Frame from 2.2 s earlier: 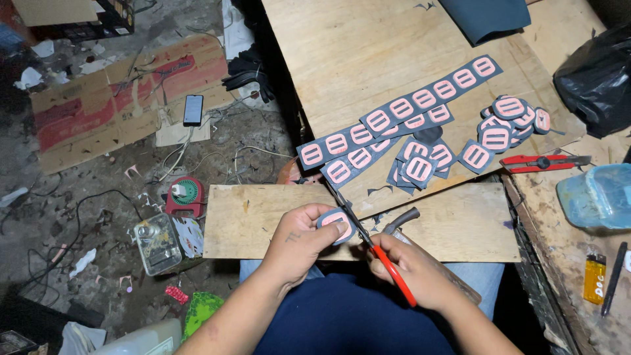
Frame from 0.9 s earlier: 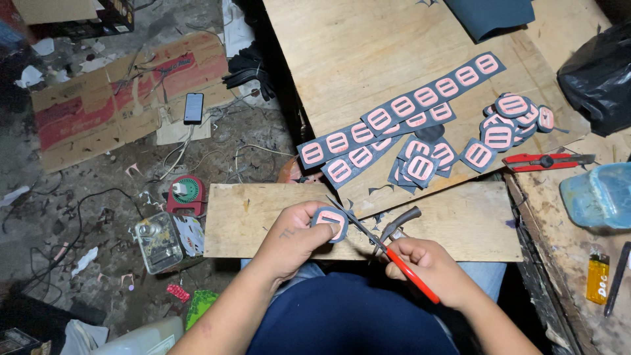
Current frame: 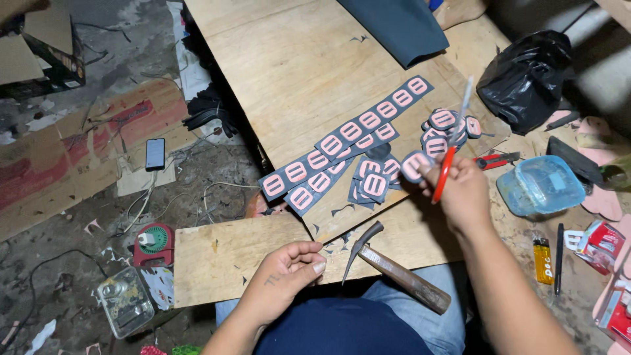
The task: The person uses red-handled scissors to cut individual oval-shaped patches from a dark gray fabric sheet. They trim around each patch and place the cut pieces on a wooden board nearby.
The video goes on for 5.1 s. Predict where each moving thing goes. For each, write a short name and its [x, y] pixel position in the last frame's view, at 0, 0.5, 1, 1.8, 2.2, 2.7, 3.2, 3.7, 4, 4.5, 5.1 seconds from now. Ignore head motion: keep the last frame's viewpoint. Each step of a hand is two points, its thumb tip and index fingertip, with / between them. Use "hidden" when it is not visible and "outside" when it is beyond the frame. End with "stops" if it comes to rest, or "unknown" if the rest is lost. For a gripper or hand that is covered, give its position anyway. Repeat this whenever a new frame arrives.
red-handled scissors: [452, 148] [381, 196] [342, 269] [378, 196] [348, 251] [343, 256] [354, 260] [352, 263] [346, 267] [349, 264] [355, 263]
gray patch with pink buckle: [416, 167] [437, 133] stops
gray patch with pink buckle: [375, 185] [375, 185] [375, 185] [344, 217] [303, 235] [305, 235] [300, 241] [303, 245] [306, 257] [304, 247] [297, 237]
left hand: [320, 266]/[323, 251] [312, 247]/[317, 234] [232, 217]/[233, 208] [296, 244]/[294, 223] [299, 229]/[313, 228] [301, 230]/[314, 229] [300, 236]/[310, 240] [305, 243]/[310, 238] [310, 254]/[311, 254] [306, 247]/[312, 243] [302, 237]/[302, 226]
right hand: [424, 169]/[435, 162] [400, 208]/[373, 218] [350, 285]/[344, 288] [357, 218]/[365, 206] [343, 267]/[335, 254] [338, 272]/[330, 264] [358, 280]/[354, 276] [352, 281]/[348, 275] [347, 287]/[349, 282] [355, 279]/[344, 282] [357, 278]/[350, 279]

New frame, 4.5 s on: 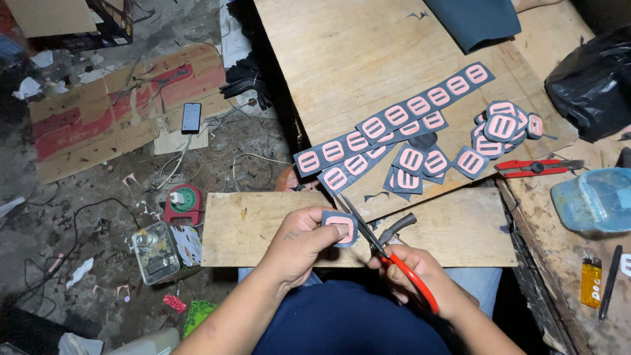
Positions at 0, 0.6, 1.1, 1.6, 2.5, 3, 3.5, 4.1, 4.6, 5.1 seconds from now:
red-handled scissors: [383, 252] [387, 252] [382, 252] [385, 253] [384, 253] [388, 254] [391, 260] [387, 262] [400, 241] [400, 247]
gray patch with pink buckle: [339, 229] [334, 217] [344, 232] [341, 229] [345, 229] [344, 230] [341, 236] [340, 240] [357, 258] [356, 250]
left hand: [343, 228]/[350, 225] [341, 218]/[341, 207] [352, 233]/[353, 221] [347, 229]/[352, 223] [350, 230]/[356, 220] [348, 233]/[359, 223] [347, 237]/[356, 231] [344, 242]/[353, 235] [362, 263]/[366, 256] [360, 255]/[366, 242]
right hand: [387, 268]/[374, 269] [388, 268]/[380, 268] [379, 269]/[375, 262] [388, 270]/[376, 265] [382, 271]/[372, 258] [391, 265]/[376, 267] [393, 275]/[384, 275] [386, 281]/[380, 275] [382, 270]/[385, 244] [390, 268]/[389, 248]

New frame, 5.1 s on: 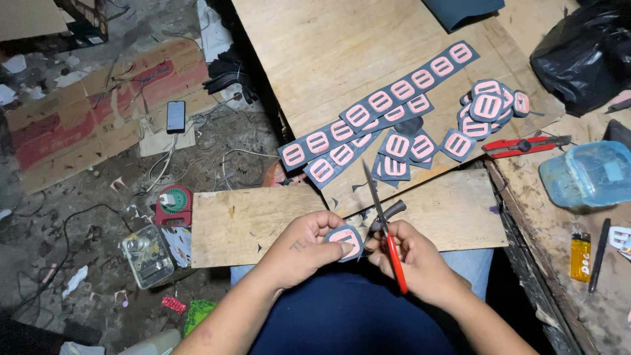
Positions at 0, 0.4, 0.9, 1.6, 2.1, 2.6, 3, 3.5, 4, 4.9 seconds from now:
red-handled scissors: [387, 237] [417, 197] [465, 162] [348, 246] [413, 185] [415, 165] [372, 216] [359, 232] [364, 235] [364, 238]
gray patch with pink buckle: [343, 243] [372, 224] [461, 111] stops
gray patch with pink buckle: [395, 167] [395, 167] [395, 167] [395, 167] [395, 167] [392, 170] [338, 216] [324, 207] [322, 207] [325, 214]
left hand: [345, 248]/[351, 234] [361, 251]/[365, 231] [350, 231]/[354, 221] [322, 217]/[327, 203] [233, 181]/[213, 164] [287, 209]/[288, 195] [336, 212]/[340, 207] [322, 204]/[324, 196] [320, 203]/[318, 192] [327, 211]/[319, 189]
right hand: [378, 258]/[377, 239] [389, 227]/[401, 203] [438, 185]/[443, 176] [372, 256]/[341, 269] [399, 208]/[415, 196] [396, 182]/[406, 176] [357, 239]/[358, 227] [355, 250]/[346, 242] [364, 249]/[353, 246] [362, 254]/[352, 245]

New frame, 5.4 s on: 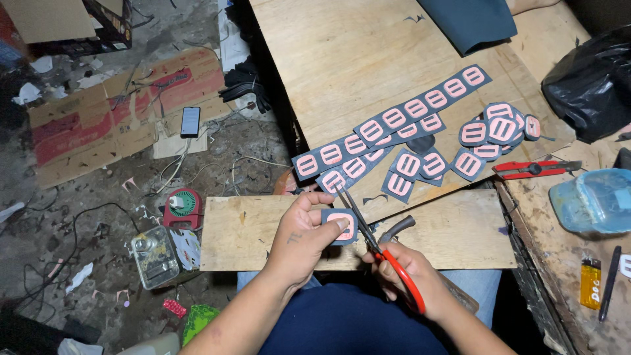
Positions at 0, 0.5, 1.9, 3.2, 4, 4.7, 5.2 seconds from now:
red-handled scissors: [378, 251] [385, 254] [383, 260] [385, 262] [387, 260] [392, 267] [399, 244]
gray patch with pink buckle: [340, 226] [335, 220] [339, 225] [338, 224] [343, 233] [337, 240] [360, 253]
left hand: [343, 222]/[335, 200] [334, 217]/[330, 200] [343, 225]/[350, 222] [344, 222]/[349, 218] [348, 233]/[357, 229] [342, 242]/[350, 242] [366, 252]/[365, 243]
right hand: [381, 263]/[366, 263] [386, 268]/[378, 269] [385, 274]/[371, 266] [385, 280]/[376, 273] [387, 274]/[376, 271] [393, 286]/[389, 281] [377, 271]/[385, 244]

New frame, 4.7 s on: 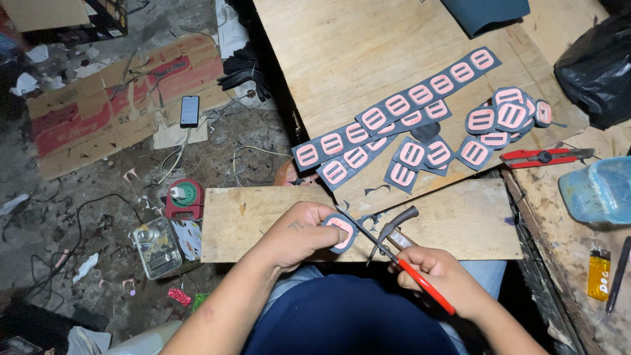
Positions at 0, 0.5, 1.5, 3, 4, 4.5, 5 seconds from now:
red-handled scissors: [394, 259] [402, 237] [528, 153] [421, 162] [377, 232] [383, 238] [381, 240]
gray patch with pink buckle: [338, 233] [361, 245] [467, 138] stops
gray patch with pink buckle: [411, 153] [411, 153] [411, 153] [380, 184] [345, 199] [336, 199] [345, 212]
left hand: [343, 235]/[351, 235] [368, 246]/[366, 236] [391, 232]/[391, 224] [338, 221]/[334, 193] [343, 203]/[345, 191] [336, 200]/[331, 187] [346, 212]/[342, 192]
right hand: [396, 279]/[391, 274] [379, 264]/[387, 236] [498, 164]/[503, 164] [396, 189]/[407, 171] [374, 243]/[361, 239] [382, 251]/[373, 251] [373, 254]/[369, 245]

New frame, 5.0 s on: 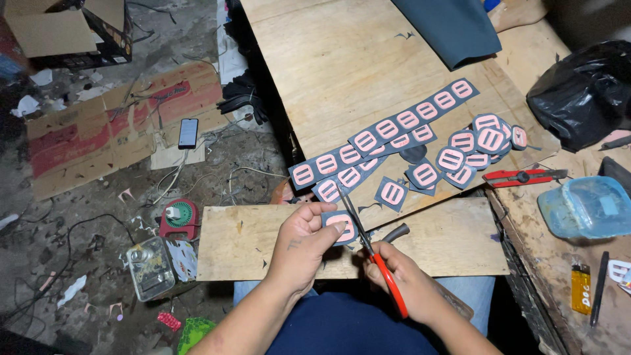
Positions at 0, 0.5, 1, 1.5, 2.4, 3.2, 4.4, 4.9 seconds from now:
red-handled scissors: [373, 253] [377, 257] [383, 262] [375, 255] [381, 263] [378, 263] [490, 177] [439, 219]
gray patch with pink buckle: [339, 228] [335, 229] [330, 229] [340, 230] [333, 232] [338, 240] [458, 159] [458, 159]
left hand: [340, 225]/[336, 207] [335, 226]/[332, 207] [334, 229]/[333, 218] [347, 231]/[351, 226] [340, 234]/[339, 221] [344, 242]/[351, 234] [379, 227]/[379, 213] [394, 207]/[405, 179]
right hand: [366, 267]/[361, 259] [378, 272]/[369, 270] [381, 278]/[372, 272] [371, 271]/[362, 263] [381, 282]/[375, 276] [377, 279]/[367, 273] [466, 192]/[470, 191] [423, 237]/[425, 228]

